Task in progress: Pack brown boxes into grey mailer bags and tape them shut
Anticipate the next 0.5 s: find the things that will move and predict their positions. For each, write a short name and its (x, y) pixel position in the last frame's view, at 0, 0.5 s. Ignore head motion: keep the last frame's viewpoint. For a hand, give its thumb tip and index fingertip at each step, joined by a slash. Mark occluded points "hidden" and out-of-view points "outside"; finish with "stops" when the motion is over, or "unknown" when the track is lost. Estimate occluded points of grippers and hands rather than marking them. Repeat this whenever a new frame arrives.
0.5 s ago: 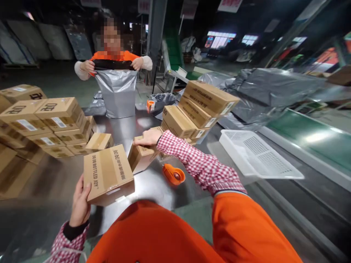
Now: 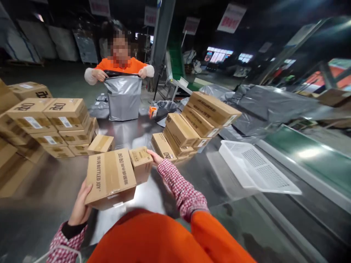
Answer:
left hand: (94, 182)/(94, 174) (96, 186)/(100, 182)

